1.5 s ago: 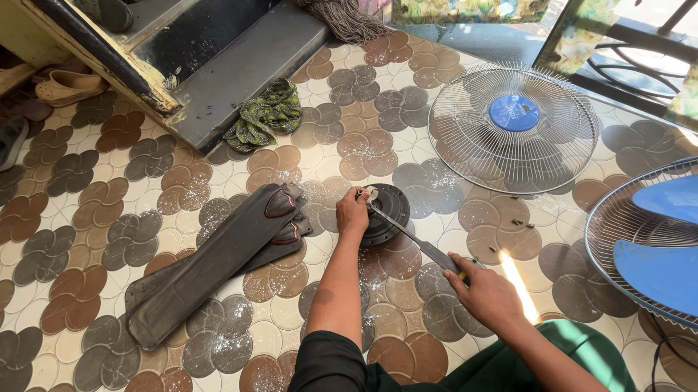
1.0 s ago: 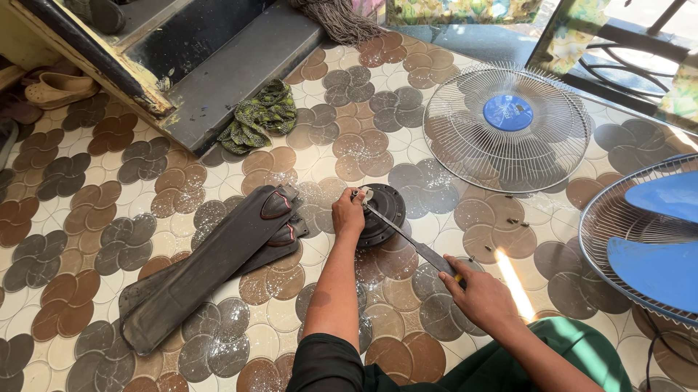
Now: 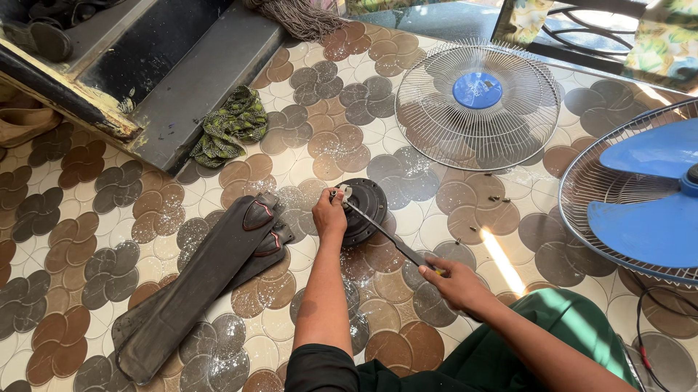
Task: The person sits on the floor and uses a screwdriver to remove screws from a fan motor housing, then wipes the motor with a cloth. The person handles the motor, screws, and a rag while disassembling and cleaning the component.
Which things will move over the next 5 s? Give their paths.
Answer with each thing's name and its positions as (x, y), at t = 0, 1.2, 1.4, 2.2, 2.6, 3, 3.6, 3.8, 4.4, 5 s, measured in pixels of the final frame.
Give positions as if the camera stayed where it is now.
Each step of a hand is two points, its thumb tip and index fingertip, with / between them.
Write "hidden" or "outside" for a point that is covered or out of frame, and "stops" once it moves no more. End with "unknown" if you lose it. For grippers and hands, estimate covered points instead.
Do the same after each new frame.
long screwdriver with black and yellow handle: (410, 253) (403, 254) (406, 252) (406, 253) (410, 248) (404, 254) (402, 256) (400, 260) (405, 248) (415, 278)
right hand: (420, 268)/(426, 257) (415, 274)/(416, 252) (420, 275)/(418, 246) (417, 276)/(399, 241) (417, 259)/(407, 234) (411, 266)/(403, 245) (407, 267)/(407, 249) (403, 269)/(410, 265) (413, 262)/(406, 237) (423, 278)/(409, 259)

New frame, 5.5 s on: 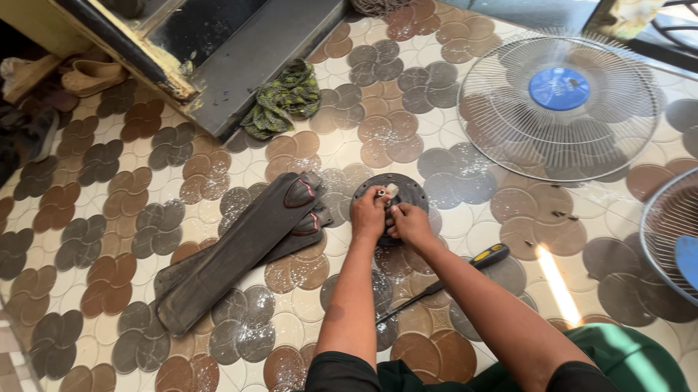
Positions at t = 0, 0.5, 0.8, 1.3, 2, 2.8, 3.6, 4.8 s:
long screwdriver with black and yellow handle: (438, 286) (438, 286) (438, 286) (438, 286) (438, 286) (438, 286) (446, 285) (455, 304)
round black fan motor: (389, 207) (390, 207) (391, 209) (397, 229) (431, 243) (434, 244) (429, 239) (417, 253)
bunch of small screws: (563, 215) (563, 215) (563, 215) (563, 215) (565, 196) (551, 221) (542, 235) (542, 235)
left hand: (386, 193)/(385, 190) (386, 195)/(384, 192) (390, 197)/(386, 192) (396, 218)/(394, 212) (429, 233)/(426, 228) (429, 233)/(427, 227) (402, 288)/(389, 262) (431, 277)/(410, 244)
right hand: (392, 206)/(390, 211) (387, 204)/(389, 211) (390, 205)/(394, 206) (584, 276)/(599, 273) (542, 214)/(562, 190) (530, 237)/(547, 214) (488, 281)/(475, 264) (437, 290)/(435, 271)

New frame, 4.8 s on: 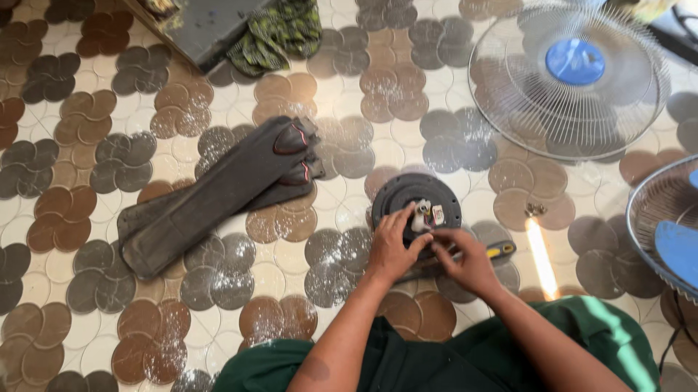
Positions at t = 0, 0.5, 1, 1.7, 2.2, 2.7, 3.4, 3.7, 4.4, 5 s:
round black fan motor: (417, 213) (424, 214) (423, 215) (424, 213) (421, 214) (423, 213) (424, 212) (428, 210) (433, 210) (434, 210)
left hand: (430, 238)/(412, 203) (423, 220)/(419, 206) (417, 216)/(416, 206) (418, 213)/(414, 197) (423, 230)/(426, 233) (428, 235)/(438, 234) (418, 231)/(418, 229) (424, 224)/(425, 213) (426, 223)/(432, 220) (443, 202)/(450, 199)
right hand: (434, 251)/(434, 233) (434, 229)/(441, 221) (435, 231)/(439, 233) (438, 228)/(440, 231) (436, 229)/(434, 236) (438, 235)/(441, 236) (431, 229)/(431, 197) (440, 228)/(448, 209) (441, 233)/(447, 208) (440, 218)/(442, 205)

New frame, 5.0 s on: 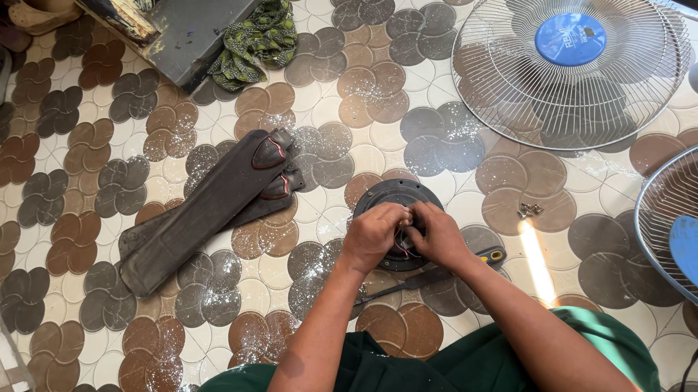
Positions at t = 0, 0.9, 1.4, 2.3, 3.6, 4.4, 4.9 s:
left hand: (398, 218)/(405, 214) (383, 225)/(389, 223) (391, 245)/(397, 238) (377, 241)/(373, 235) (392, 209)/(389, 209) (389, 232)/(391, 236) (397, 217)/(395, 214)
right hand: (408, 229)/(410, 216) (405, 229)/(409, 215) (404, 229)/(408, 216) (402, 228)/(407, 216) (396, 227)/(399, 204) (401, 208)/(398, 209) (404, 205)/(398, 209)

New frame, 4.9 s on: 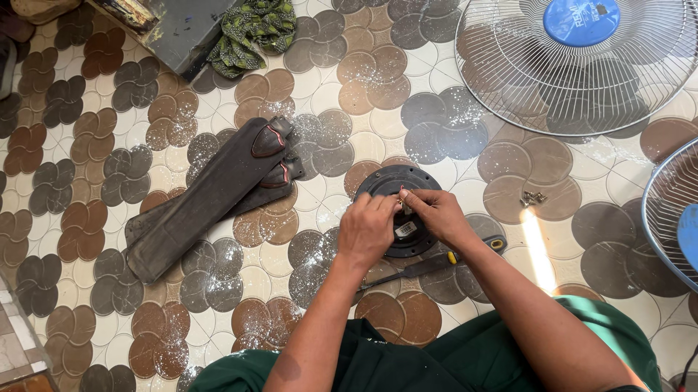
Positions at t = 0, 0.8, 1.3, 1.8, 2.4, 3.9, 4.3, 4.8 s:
round black fan motor: (399, 209) (398, 211) (396, 211) (396, 207) (402, 193) (346, 271) stops
left hand: (396, 206)/(395, 203) (398, 195)/(398, 188) (394, 193)/(396, 196) (396, 207)/(400, 183) (402, 171)/(400, 164) (339, 316)/(370, 247) outside (181, 336)/(178, 326)
right hand: (405, 193)/(400, 197) (401, 203)/(403, 193) (398, 221)/(402, 198) (403, 207)/(407, 191) (410, 198)/(421, 171) (387, 250)/(391, 222) (387, 282)/(401, 243) (387, 279)/(402, 272)

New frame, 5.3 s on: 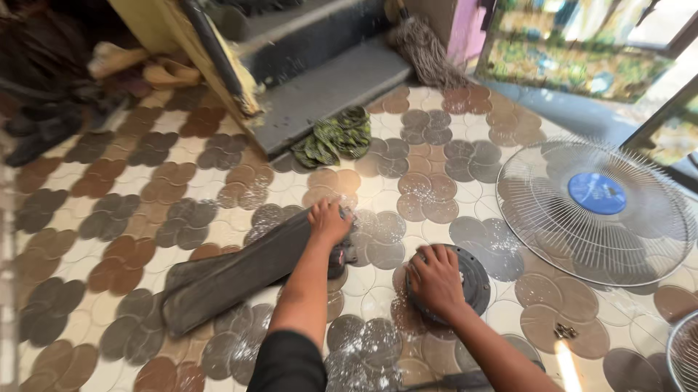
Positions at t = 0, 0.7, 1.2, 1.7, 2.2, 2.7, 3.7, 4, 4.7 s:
round black fan motor: (449, 283) (455, 256) (453, 275) (439, 289) stops
green patterned cloth: (333, 138) (333, 138) (344, 143) (339, 211) (337, 229) (337, 229) (329, 224) stops
left hand: (350, 215)/(340, 196) (365, 174)/(349, 162) (380, 196)/(364, 185) (359, 318)/(342, 294) (294, 300)/(285, 291) (308, 265)/(288, 256) (303, 252)/(302, 250) (297, 248)/(299, 248) (276, 254)/(278, 251)
right hand: (409, 270)/(415, 263) (409, 254)/(421, 262) (406, 256)/(417, 264) (393, 318)/(396, 309) (376, 335)/(383, 332) (344, 261)/(343, 262) (318, 251)/(318, 246) (306, 248)/(304, 244) (345, 220)/(335, 217)

